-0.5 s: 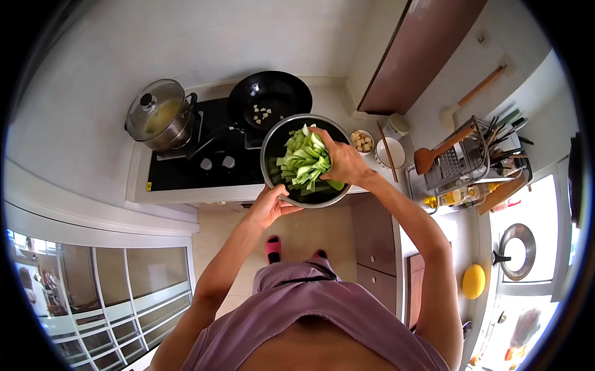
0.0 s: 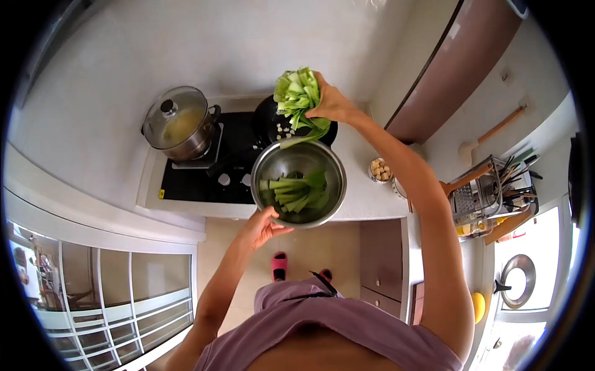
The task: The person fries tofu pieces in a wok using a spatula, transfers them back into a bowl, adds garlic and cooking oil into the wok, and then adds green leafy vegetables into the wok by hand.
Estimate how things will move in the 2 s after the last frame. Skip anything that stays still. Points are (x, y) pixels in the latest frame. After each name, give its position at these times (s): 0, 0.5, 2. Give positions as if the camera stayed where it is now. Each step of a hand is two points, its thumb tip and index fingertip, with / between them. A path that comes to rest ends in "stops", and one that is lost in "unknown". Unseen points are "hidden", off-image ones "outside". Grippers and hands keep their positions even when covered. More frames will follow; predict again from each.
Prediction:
stainless steel bowl: (298, 183) (284, 205) (303, 198)
bunch of chopped leafy greens: (298, 99) (288, 137) (288, 137)
bunch of chopped leafy greens: (297, 192) (284, 212) (297, 115)
left hand: (276, 211)/(283, 208) (264, 237)/(273, 229) (274, 222)/(281, 215)
right hand: (306, 115)/(309, 74) (290, 133)/(287, 99) (298, 115)/(300, 91)

